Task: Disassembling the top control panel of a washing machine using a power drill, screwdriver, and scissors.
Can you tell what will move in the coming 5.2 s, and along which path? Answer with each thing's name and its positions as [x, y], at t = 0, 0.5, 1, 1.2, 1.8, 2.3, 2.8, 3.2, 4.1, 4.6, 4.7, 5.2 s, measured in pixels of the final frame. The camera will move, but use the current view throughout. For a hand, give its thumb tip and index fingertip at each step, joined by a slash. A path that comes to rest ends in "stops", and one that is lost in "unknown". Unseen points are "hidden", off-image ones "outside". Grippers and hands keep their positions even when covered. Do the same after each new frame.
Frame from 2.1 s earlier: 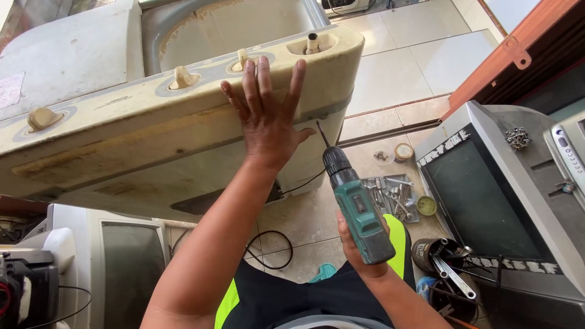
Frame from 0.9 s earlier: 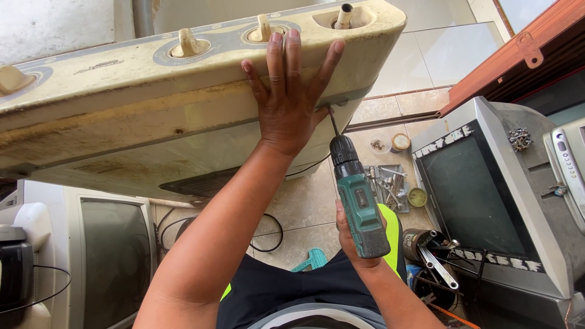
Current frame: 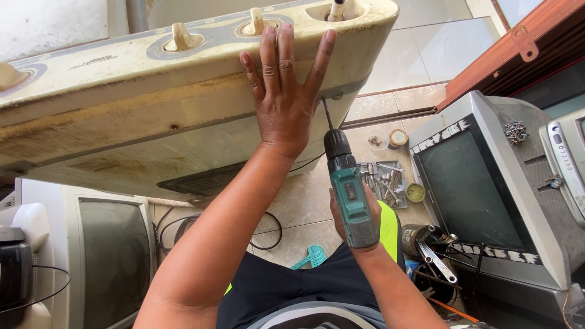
left hand: [294, 61]/[330, 37] [313, 95]/[325, 40] [340, 149]/[305, 126] [339, 160]/[341, 150] [303, 118]/[291, 114] [314, 34]/[294, 32] [321, 82]/[303, 44] [342, 159]/[348, 148] outside/[326, 23] outside/[325, 28] outside/[324, 27] outside/[321, 24]
right hand: [333, 191]/[341, 194] [331, 191]/[341, 195] [328, 191]/[347, 190] [331, 194]/[341, 195] [322, 197]/[342, 190] [330, 196]/[330, 190] [331, 191]/[327, 195] [330, 187]/[336, 187] [330, 183]/[334, 179] [331, 181]/[337, 180] [330, 181]/[338, 183] [329, 197]/[325, 187]

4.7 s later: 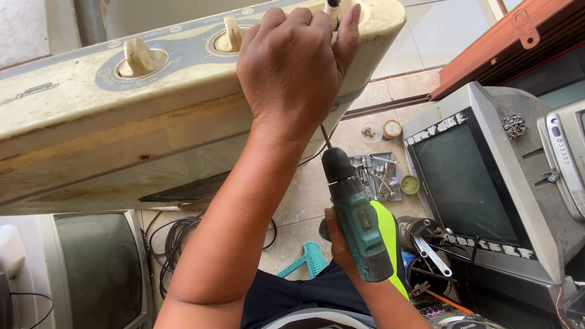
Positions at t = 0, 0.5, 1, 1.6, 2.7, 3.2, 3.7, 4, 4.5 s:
green and black cordless drill: [358, 218] [347, 213] [349, 213] [360, 229] [340, 297] [354, 255] [353, 238] [344, 234] [349, 230]
left hand: [352, 8]/[318, 41] [346, 7]/[314, 37] [349, 8]/[318, 41] [325, 176]/[377, 145] [357, 261]/[350, 261] outside outside/[341, 33] outside/[345, 39] outside/[340, 39]
right hand: [329, 210]/[337, 209] [326, 215]/[323, 208] [322, 215]/[322, 205] [331, 233]/[336, 225] [347, 285]/[344, 271] [334, 260]/[346, 245] [331, 230]/[345, 226] [324, 229]/[337, 222] [328, 223]/[340, 223]

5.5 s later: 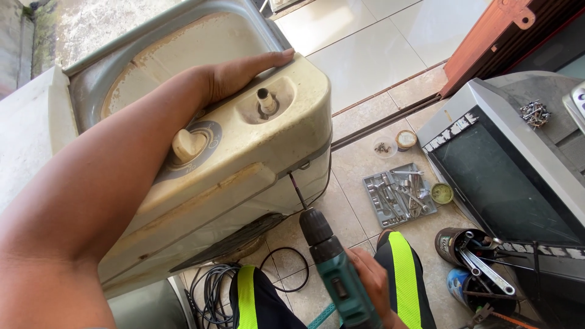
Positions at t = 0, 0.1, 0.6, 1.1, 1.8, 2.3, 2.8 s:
green and black cordless drill: [339, 279] [352, 270] [340, 282] [344, 284] [350, 281] [349, 283] [342, 278]
left hand: [294, 51]/[290, 106] [295, 50]/[289, 107] [296, 52]/[292, 108] [295, 51]/[291, 102] [293, 53]/[291, 103] [292, 52]/[294, 100] [324, 134]/[323, 119]
right hand: [328, 268]/[337, 258] [324, 273]/[332, 267] [314, 279]/[330, 275] [314, 283]/[342, 265] [321, 282]/[331, 269] [318, 289]/[317, 274] [317, 278]/[324, 269]

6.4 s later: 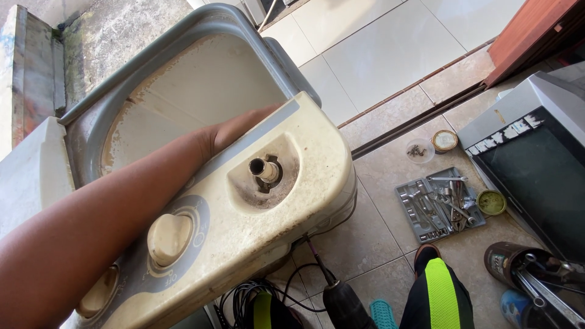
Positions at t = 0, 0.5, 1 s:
left hand: [294, 117]/[310, 143] [293, 117]/[306, 150] [243, 66]/[227, 106]

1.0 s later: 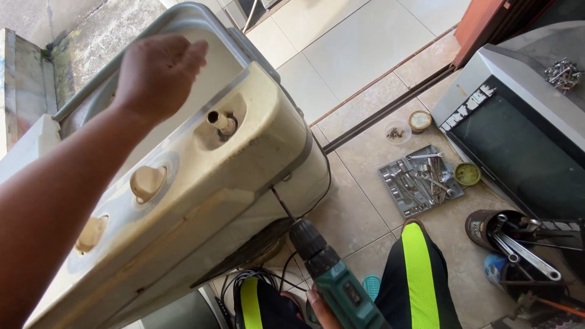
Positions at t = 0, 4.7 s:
green and black cordless drill: [341, 291] [361, 279]
left hand: [201, 41]/[192, 78] [191, 146]/[182, 119]
right hand: [311, 298]/[314, 284] [377, 248]/[336, 279]

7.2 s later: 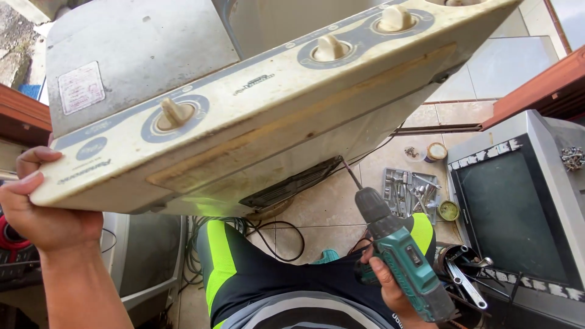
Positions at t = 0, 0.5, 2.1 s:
green and black cordless drill: [403, 257] [389, 256] [385, 249]
cream twin-tub washing machine: [261, 101] [273, 122] [273, 122]
left hand: [33, 182]/[49, 164] [239, 165]/[211, 110] [309, 128]/[313, 54]
right hand: [375, 256]/[367, 248] [363, 262]/[357, 255] [357, 253]/[353, 251]

